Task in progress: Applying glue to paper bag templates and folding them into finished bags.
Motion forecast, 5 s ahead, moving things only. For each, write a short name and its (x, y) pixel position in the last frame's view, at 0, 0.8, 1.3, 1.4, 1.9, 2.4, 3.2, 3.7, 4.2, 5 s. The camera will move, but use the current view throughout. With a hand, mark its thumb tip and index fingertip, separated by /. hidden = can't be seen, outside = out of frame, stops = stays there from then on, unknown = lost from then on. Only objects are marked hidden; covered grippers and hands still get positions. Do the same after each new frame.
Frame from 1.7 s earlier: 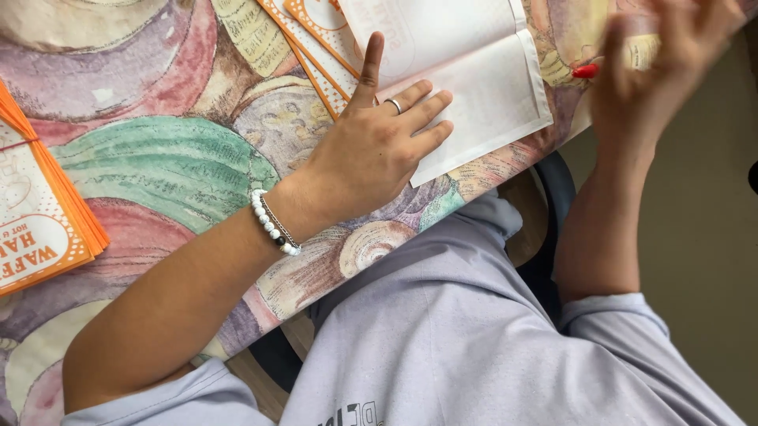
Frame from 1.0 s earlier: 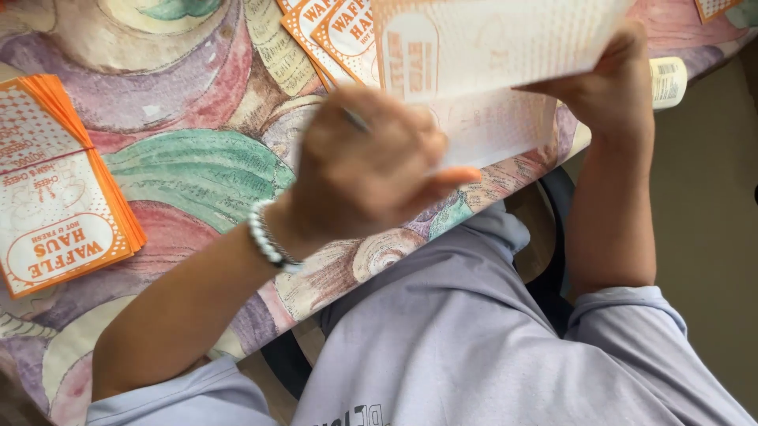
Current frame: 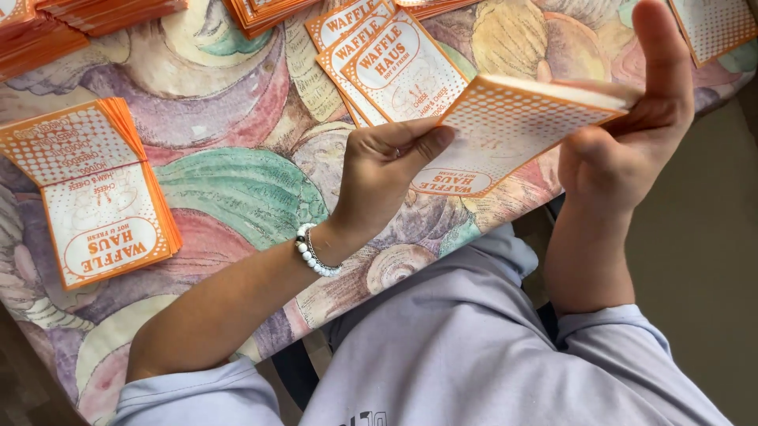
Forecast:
orange and white Waffle Haus paper bag: (509, 133) (509, 154) (479, 147) (482, 148) (472, 175) (488, 138) (488, 147) (493, 144) (497, 147) (495, 184)
left hand: (450, 143)/(451, 123) (464, 147)/(474, 133) (465, 146)/(465, 132) (460, 146)/(461, 132) (473, 158)/(460, 119) (441, 121)/(434, 91) (424, 111)/(423, 100) (420, 104)/(417, 96) (422, 110)/(420, 103) (451, 250)/(459, 187)
right hand: (583, 146)/(658, 15) (540, 143)/(646, 44) (479, 146)/(497, 139) (495, 144)/(511, 135) (490, 173)/(528, 49) (549, 128)/(617, 46) (560, 130)/(643, 49) (576, 124)/(678, 46) (576, 118)/(681, 37) (504, 142)/(489, 132)

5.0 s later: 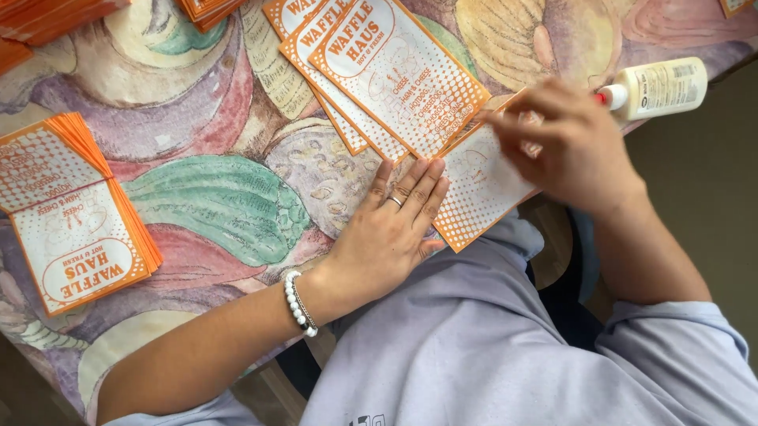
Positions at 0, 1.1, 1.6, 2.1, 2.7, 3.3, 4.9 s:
orange and white Waffle Haus paper bag: (488, 175) (524, 160) hidden hidden hidden hidden hidden
orange and white Waffle Haus paper bag: (399, 73) (399, 73) (399, 73) (399, 73) (380, 85) (373, 113) (428, 112)
left hand: (444, 247)/(449, 179) (461, 283)/(470, 220) (455, 281)/(465, 224) (454, 253)/(461, 194) (409, 195)/(413, 135) (377, 188)/(393, 135) (433, 176)/(445, 124)
right hand: (496, 127)/(478, 117) (559, 179)/(645, 121) unknown

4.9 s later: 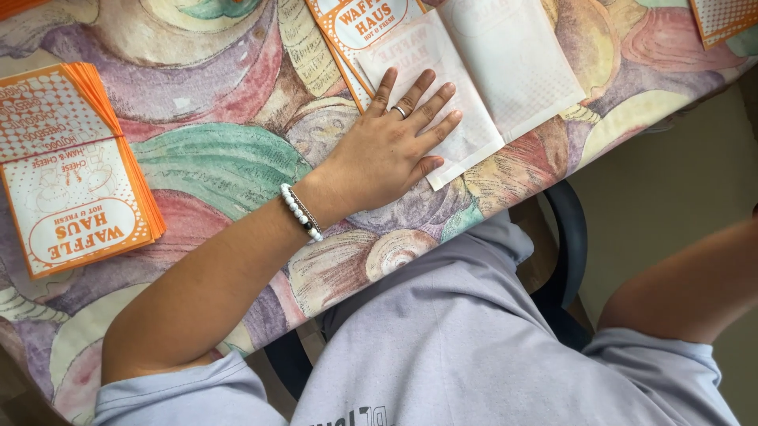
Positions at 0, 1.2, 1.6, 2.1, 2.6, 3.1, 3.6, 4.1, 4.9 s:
white glue bottle with red nozzle: hidden (511, 174) (534, 160) (551, 154) (568, 142) (582, 137) (584, 137) (565, 150) (582, 141)

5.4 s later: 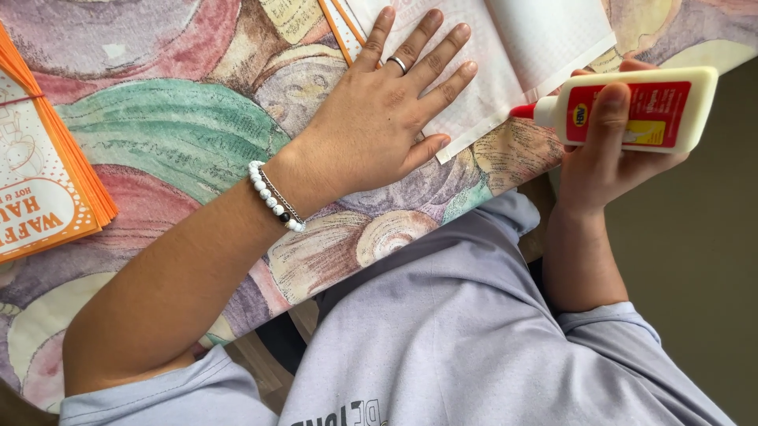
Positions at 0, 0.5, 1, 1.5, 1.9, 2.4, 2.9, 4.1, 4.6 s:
orange and white Waffle Haus paper bag: (500, 43) (443, 42) (494, 35) (496, 44) (489, 48) stops
white glue bottle with red nozzle: (625, 110) (754, 73) (672, 128) (583, 144) (552, 159) (548, 160) (563, 150) (664, 119) (674, 115)
left hand: (448, 144)/(475, 67) (450, 123)/(455, 85) (472, 131)/(493, 90) (454, 149)/(485, 94) stops
right hand: (621, 86)/(669, 93) outside (613, 119)/(642, 100) (527, 133)/(552, 120) (511, 142)/(536, 126) (512, 140)/(537, 125) (539, 130)/(565, 118) (643, 97)/(706, 110) (658, 95)/(717, 109)

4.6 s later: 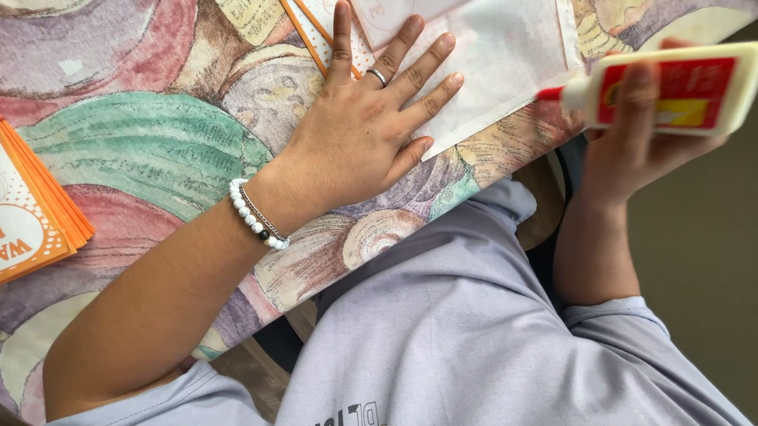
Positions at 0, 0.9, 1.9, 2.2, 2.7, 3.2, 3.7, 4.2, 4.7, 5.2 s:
orange and white Waffle Haus paper bag: (464, 28) (461, 29) (463, 38) (480, 44) (477, 217) (513, 77) (494, 78) (457, 86) (413, 58) (427, 65)
white glue bottle with red nozzle: (661, 92) (696, 67) outside stops
left hand: (435, 140)/(463, 80) (435, 142)/(463, 80) (419, 133)/(442, 128) (427, 142)/(446, 132) (437, 126)/(441, 121) (432, 107)/(441, 77) (428, 64)/(424, 7) (388, 44)/(389, 15) (387, 65)/(388, 36) (303, 17)/outside
right hand: (648, 69)/(711, 80) (702, 42)/(728, 38) outside (519, 47)/outside (540, 137)/(527, 157) (640, 103)/outside (519, 81)/outside (534, 40)/outside (433, 24)/(459, 23) (461, 91)/outside

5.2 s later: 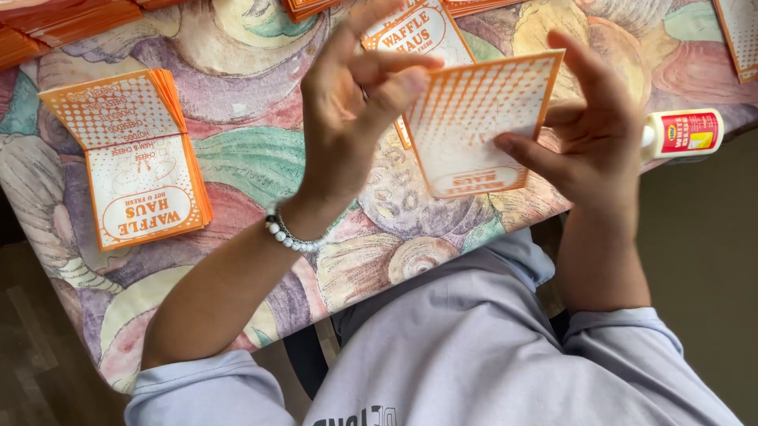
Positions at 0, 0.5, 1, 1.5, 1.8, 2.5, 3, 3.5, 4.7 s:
orange and white Waffle Haus paper bag: (480, 124) (506, 114) (501, 112) (501, 120) (503, 119) (533, 149) (511, 167) (508, 172) (517, 203)
left hand: (425, 88)/(407, 19) (440, 86)/(438, 76) (431, 81)/(426, 63) (431, 79)/(428, 73) (425, 77)/(422, 72) (454, 124)/(450, 114) (473, 230)/(481, 172) (472, 229)/(482, 172) (471, 182)/(468, 173)
right hand: (497, 147)/(550, 44) (568, 124)/outside (578, 84)/(684, 2) (584, 78)/(687, 2) (593, 89)/(696, 4) (608, 83)/(647, 40) (519, 144)/(501, 137) (516, 137)/(494, 137) (506, 167)/(507, 170)

